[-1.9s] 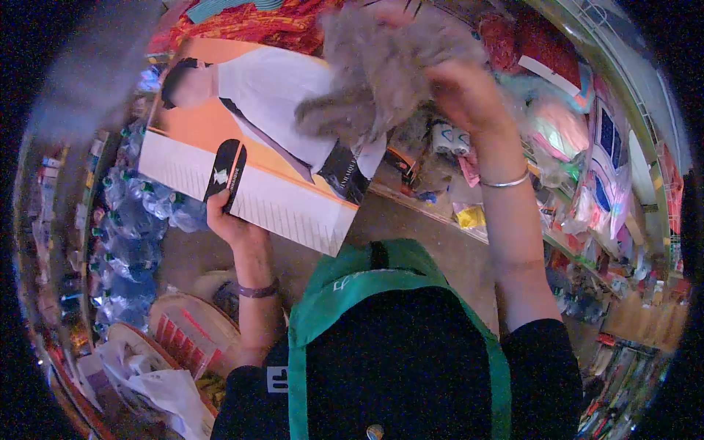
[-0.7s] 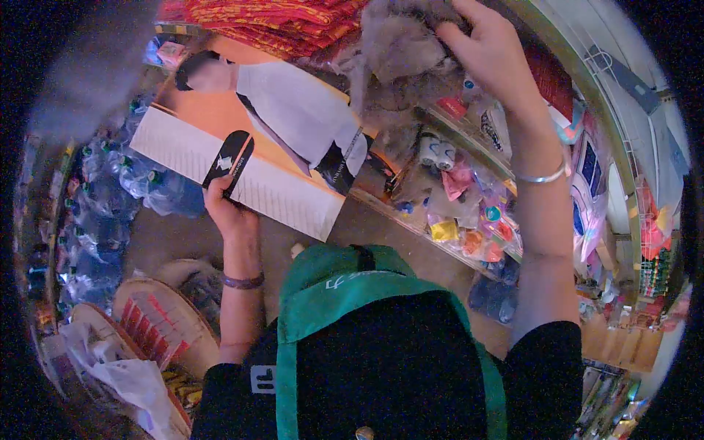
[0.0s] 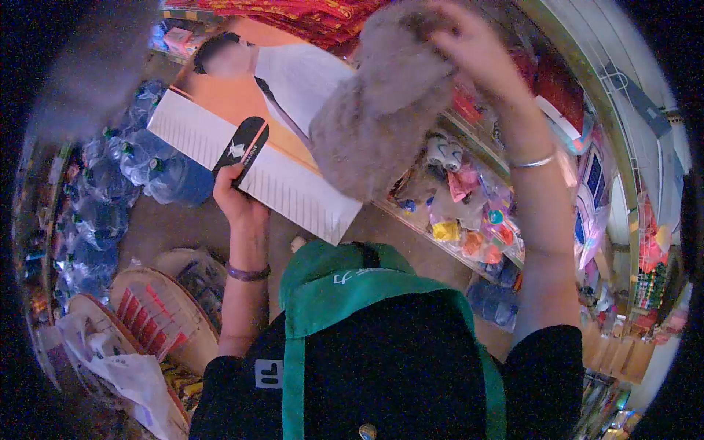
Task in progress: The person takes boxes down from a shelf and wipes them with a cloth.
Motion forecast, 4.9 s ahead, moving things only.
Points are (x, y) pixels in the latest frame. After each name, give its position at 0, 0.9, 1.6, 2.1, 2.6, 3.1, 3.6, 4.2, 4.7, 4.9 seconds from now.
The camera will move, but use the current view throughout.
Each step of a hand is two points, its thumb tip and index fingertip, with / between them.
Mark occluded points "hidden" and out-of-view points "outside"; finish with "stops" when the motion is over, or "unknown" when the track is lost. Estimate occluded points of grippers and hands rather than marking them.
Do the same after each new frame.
orange and white clothing box with a man's picture: (264, 119) (270, 100) (268, 83) (283, 62) (262, 61) (234, 49) (325, 46) (323, 21) (312, 34) (323, 55)
gray-brown cleaning cloth: (380, 104) (407, 134) (374, 111) (368, 119) (348, 133) (377, 148) (482, 73) (372, 128) (359, 149) (457, 66)
left hand: (237, 168)/(242, 149) (212, 170)/(227, 141) (230, 154)/(234, 121) (253, 143)/(250, 110) (222, 149)/(220, 108) (245, 161)/(234, 117) (204, 185)/(167, 156) (265, 172)/(270, 135) (268, 176)/(275, 144) (272, 202)/(274, 160)
right hand: (432, 37)/(414, 10) (421, 120)/(419, 107) (372, 104)/(426, 60) (350, 97)/(418, 55) (354, 120)/(353, 108) (383, 126)/(366, 119) (499, 56)/(492, 40) (404, 95)/(403, 82) (385, 104)/(383, 91) (471, 61)/(453, 51)

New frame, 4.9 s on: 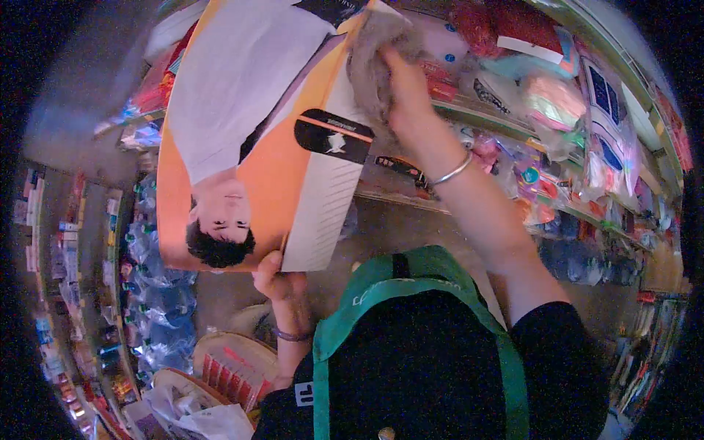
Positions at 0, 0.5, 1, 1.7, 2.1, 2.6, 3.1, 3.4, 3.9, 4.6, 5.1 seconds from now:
orange and white clothing box with a man's picture: (264, 121) (274, 124) (281, 125) (265, 129) (262, 135) (252, 132) (257, 146) (264, 149) (268, 142) (246, 120) (239, 116)
gray-brown cleaning cloth: (376, 64) (384, 62) (377, 57) (377, 99) (401, 77) (386, 90) (399, 109) (403, 124) (391, 111) (327, 169) (327, 172)
left hand: (276, 258)/(268, 222) (293, 264)/(279, 229) (304, 263)/(289, 227) (269, 268)/(268, 237) (262, 279)/(256, 248) (235, 282)/(226, 252) (230, 286)/(216, 261) (223, 289)/(217, 265) (243, 281)/(237, 241) (252, 262)/(251, 227) (265, 246)/(257, 213)
right hand: (383, 52)/(366, 51) (387, 47)/(370, 49) (372, 48)/(370, 46) (384, 71)/(377, 58) (402, 60)/(398, 46) (390, 73)/(378, 45) (398, 95)/(379, 72) (404, 110)/(386, 85) (394, 94)/(392, 76) (327, 154)/(329, 127) (327, 144)/(330, 122)

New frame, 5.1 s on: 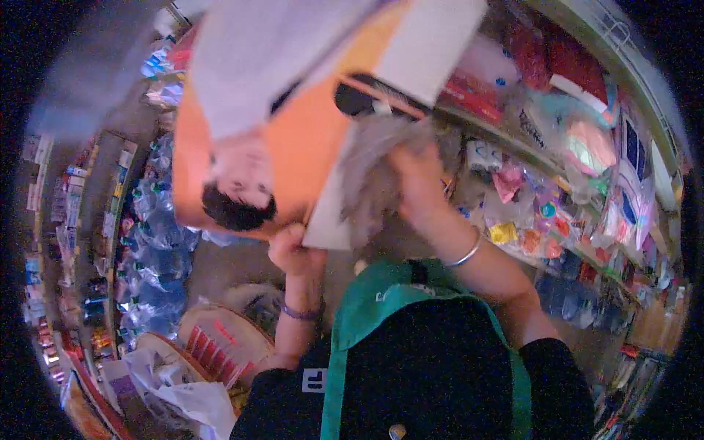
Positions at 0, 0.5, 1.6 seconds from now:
orange and white clothing box with a man's picture: (292, 93) (314, 107) (328, 176)
gray-brown cleaning cloth: (376, 174) (468, 109) (439, 134)
left hand: (293, 236)/(291, 200) (270, 255)/(264, 216) (235, 265)/(237, 265)
right hand: (384, 146)/(389, 123) (487, 86)/(459, 77) (440, 106)/(428, 64)

